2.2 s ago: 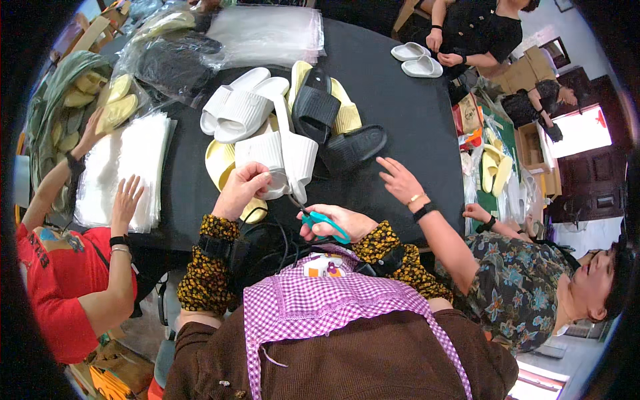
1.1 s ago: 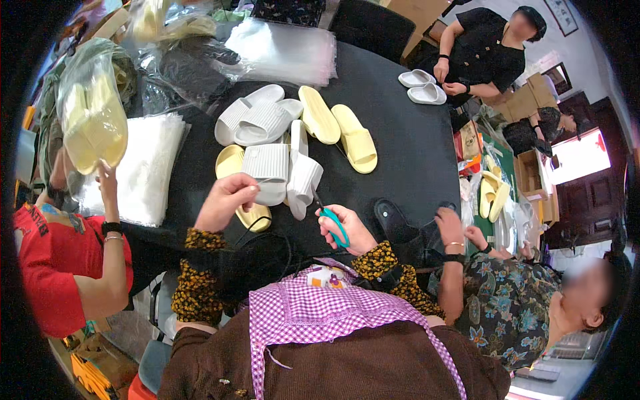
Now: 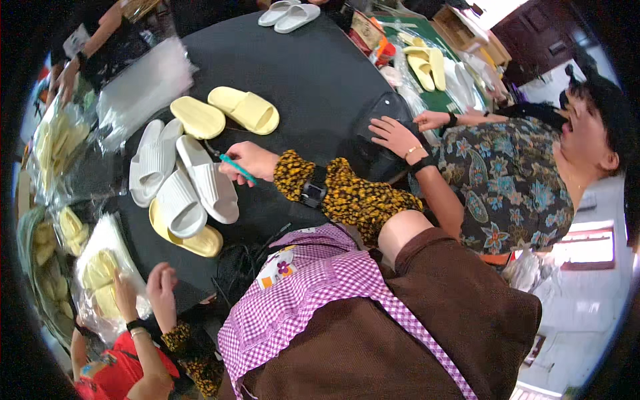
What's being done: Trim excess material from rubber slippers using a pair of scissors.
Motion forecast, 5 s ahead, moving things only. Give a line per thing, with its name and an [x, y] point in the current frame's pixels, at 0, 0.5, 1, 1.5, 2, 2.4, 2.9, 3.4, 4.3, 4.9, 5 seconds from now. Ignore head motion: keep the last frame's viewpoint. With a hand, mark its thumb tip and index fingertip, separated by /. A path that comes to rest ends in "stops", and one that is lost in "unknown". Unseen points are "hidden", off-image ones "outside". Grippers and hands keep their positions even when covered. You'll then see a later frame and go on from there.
teal-handled scissors: [228, 162] [230, 167] [248, 184] [247, 183] [251, 182] [254, 172] [244, 165] [226, 207] [224, 193] [241, 176] [240, 175]
white ribbed slipper: [208, 180] [208, 180] [208, 180] [216, 171] [220, 178] [194, 174] [147, 174] [138, 188] [147, 195] [144, 194] [136, 197]
white ribbed slipper: [181, 203] [181, 203] [181, 203] [181, 203] [181, 203] [181, 203] [203, 234] [199, 244] [207, 250] [213, 245] [208, 242]
left hand: [166, 273]/[168, 267] [180, 189]/[169, 171] [217, 186]/[206, 159] [207, 181]/[201, 160] [221, 177]/[210, 163] [201, 194]/[188, 178] [172, 208]/[159, 201] [157, 221]/[143, 220] [169, 226]/[155, 227] [165, 226]/[153, 224] [159, 225]/[147, 224]
right hand: [218, 171]/[224, 172] [221, 172]/[226, 174] [239, 187]/[241, 185] [237, 187]/[241, 182] [242, 186]/[245, 182] [244, 175]/[246, 170] [234, 167]/[235, 158] [217, 233]/[214, 191] [219, 212]/[219, 179] [230, 194]/[234, 164] [231, 194]/[235, 164]

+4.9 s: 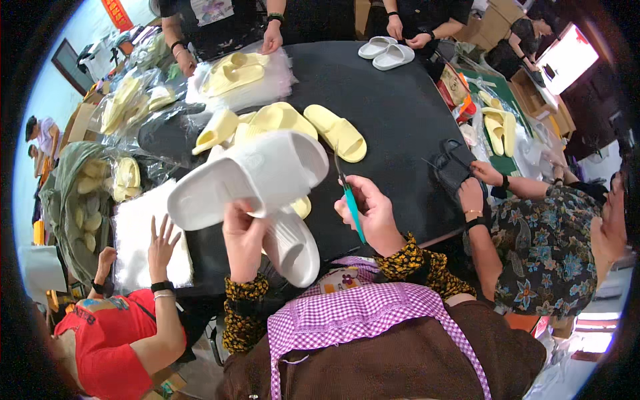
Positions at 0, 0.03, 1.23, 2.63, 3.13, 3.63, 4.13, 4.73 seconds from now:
teal-handled scissors: [348, 195] [347, 194] [317, 220] [347, 193] [395, 166] [374, 173] [373, 167] [374, 163]
white ribbed slipper: [250, 179] [242, 179] [198, 197] [236, 199] [173, 228] [230, 204] [261, 200] [265, 227]
white ribbed slipper: [290, 245] [286, 241] [268, 200] [293, 224] [304, 179] [287, 213] [292, 213] [302, 206]
left hand: [262, 214]/[251, 209] [257, 212]/[245, 206] [227, 222]/[206, 209] [244, 221]/[240, 214] [196, 248]/[192, 244] [230, 239]/[234, 234] [246, 229]/[249, 213] [242, 224]/[250, 227]
right hand: [335, 207]/[343, 183] [335, 208]/[344, 183] [317, 230]/[316, 205] [334, 207]/[338, 184] [379, 169]/[390, 149] [357, 188]/[367, 153] [357, 181]/[367, 147] [362, 176]/[367, 146]

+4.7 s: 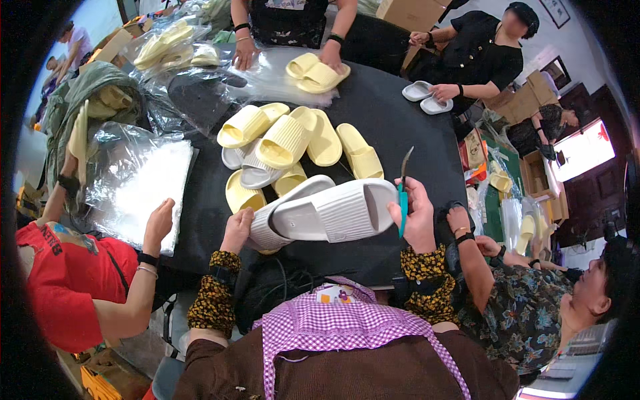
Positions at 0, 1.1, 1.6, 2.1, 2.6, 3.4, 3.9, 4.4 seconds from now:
teal-handled scissors: [403, 195] [369, 195] [414, 202] [416, 224] [388, 234] [406, 234] [378, 233] [380, 246]
white ribbed slipper: [273, 220] [282, 239] [298, 228] [324, 150] [337, 145] [428, 171] stops
white ribbed slipper: [335, 211] [329, 217] [356, 205] [337, 100] [335, 111] [440, 157] stops
yellow slipper: [323, 138] [323, 138] [323, 138] [323, 138] [323, 138] [410, 161] stops
yellow slipper: [245, 196] [245, 196] [245, 196] [245, 196] [245, 196] [245, 196] [245, 196] [352, 220]
yellow slipper: [290, 179] [290, 179] [290, 179] [290, 179] [290, 179] [290, 179] [290, 179] [393, 216]
left hand: [249, 209]/[253, 215] [252, 221]/[256, 222] [261, 226]/[271, 211] [300, 172]/[302, 161] [323, 157]/[318, 149] [398, 163]/[389, 162] [227, 174]/[226, 177] [365, 181]/[360, 172]
right hand: [389, 203]/[401, 179] [359, 201]/[371, 183] [406, 201]/[420, 193] [407, 222]/[417, 213] [378, 236]/[385, 225] [400, 232]/[407, 223] [369, 237]/[376, 222] [370, 248]/[380, 234]

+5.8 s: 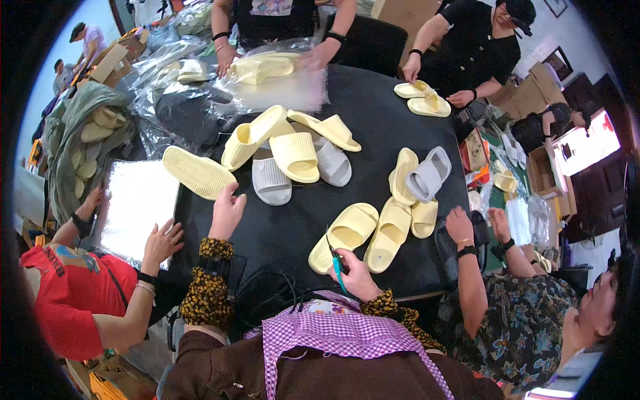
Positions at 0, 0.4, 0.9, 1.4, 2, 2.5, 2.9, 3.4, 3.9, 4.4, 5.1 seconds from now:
teal-handled scissors: [337, 266] [342, 266] [359, 255] [376, 255] [372, 252] [377, 249] [379, 244] [367, 245] [359, 250] [354, 262] [298, 252]
white ribbed slipper: [271, 179] [279, 185] [326, 202] [388, 210] [408, 219] stops
white ribbed slipper: [331, 161] [331, 161] [331, 161] [331, 161] [331, 161] [382, 168] [399, 169] [399, 169] [399, 169] hidden hidden
yellow ribbed slipper: [325, 130] [325, 130] [325, 130] [325, 130] [325, 130] [343, 145] [353, 175] stops
yellow ribbed slipper: [293, 152] [293, 152] [326, 155] [339, 182] [355, 188] [370, 197] [398, 204] [393, 197] stops
yellow ribbed slipper: [200, 173] [200, 173] [200, 173] [200, 173] [200, 173] [200, 173] [200, 173] [200, 173] [227, 161] [273, 231] [263, 230]
yellow ribbed slipper: [253, 137] [253, 137] [253, 137] [253, 137] [253, 137] [253, 137] [253, 137] [264, 155] [274, 159] [296, 200] [294, 198]
thin dark string: hidden hidden hidden hidden hidden hidden hidden hidden [259, 134] [278, 191] [268, 223]
left hand: [241, 195]/[234, 185] [274, 171]/[269, 157] [325, 194]/[327, 191] [381, 218]/[385, 211] [338, 183]/[329, 165] [370, 185]/[370, 182] [383, 191]/[382, 189] [232, 159]/[231, 156] [254, 126]/[253, 127] [272, 185]/[272, 189] [258, 218]/[258, 220]
right hand: [329, 270]/[336, 252] [334, 272]/[341, 254] [349, 261]/[356, 245] [366, 258]/[376, 241] [361, 255]/[370, 242] [368, 248]/[376, 237] [369, 244]/[378, 232] [357, 248]/[365, 233] [349, 256]/[357, 236] [345, 266]/[353, 245] [292, 257]/[289, 254]

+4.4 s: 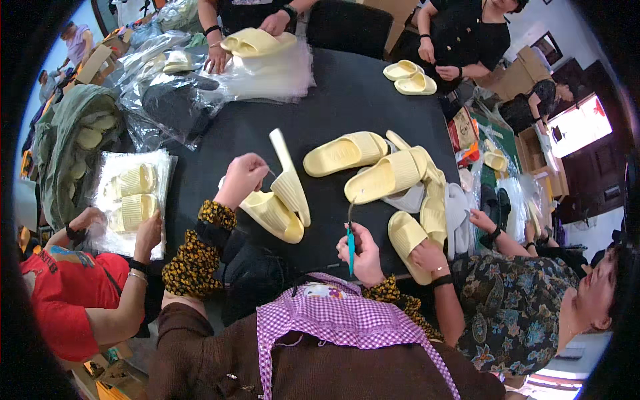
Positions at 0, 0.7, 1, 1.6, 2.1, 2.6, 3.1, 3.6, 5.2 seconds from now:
teal-handled scissors: [351, 241] [294, 234] [294, 224] [294, 222] [323, 216] [321, 214] [329, 217] [331, 216] [315, 196]
yellow ribbed slipper: [268, 213] [257, 214] [258, 214] [259, 214] [257, 206] stops
thin dark string: [271, 172] [262, 206] [263, 209] [250, 211] [202, 268] hidden hidden hidden hidden
left hand: [265, 167]/[265, 171] [252, 201]/[252, 203] [252, 206]/[253, 209] [238, 211]/[240, 212] [195, 271]/[196, 273] [214, 317]/[215, 318] [201, 282]/[201, 282] [216, 316]/[220, 317] [207, 282]/[210, 283]
right hand: [342, 245]/[349, 224] [288, 238]/[284, 236] [286, 227]/[283, 227] [286, 225]/[288, 228] [316, 219]/[315, 215] [313, 218]/[314, 212] [322, 219]/[321, 214] [324, 219]/[324, 213] [310, 200]/[312, 184]

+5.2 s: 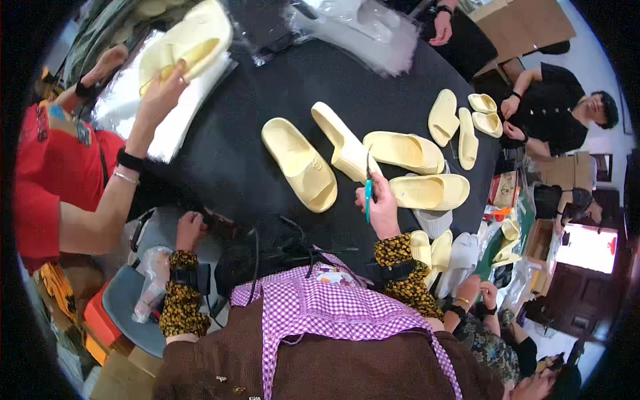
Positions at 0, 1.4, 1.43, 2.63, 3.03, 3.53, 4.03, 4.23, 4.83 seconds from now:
teal-handled scissors: [368, 189] [380, 184] [380, 184] [407, 212] [368, 202] [362, 205] [435, 217] [448, 229] [367, 222]
yellow ribbed slipper: [299, 165] [309, 175] [309, 175] [283, 170] [278, 170] [271, 175] [351, 132] [419, 127] [430, 106]
yellow ribbed slipper: [345, 145] [343, 156] [344, 156] [353, 203] [328, 195] [320, 201] [391, 186] [428, 184] [439, 135]
left hand: [204, 217]/[206, 219] [301, 180]/[298, 175] [301, 182]/[297, 178] [252, 156]/[255, 134] [257, 150]/[254, 139] [251, 149]/[250, 145] [231, 164]/[233, 163] [233, 164]/[236, 164] [204, 179]/[207, 178]
right hand: [361, 191]/[370, 174] [374, 187]/[390, 175] [373, 189]/[389, 177] [396, 210]/[411, 197] [360, 203]/[369, 189] [350, 207]/[360, 193] [429, 215]/[434, 204] [449, 225]/[453, 221] [360, 225]/[376, 215]

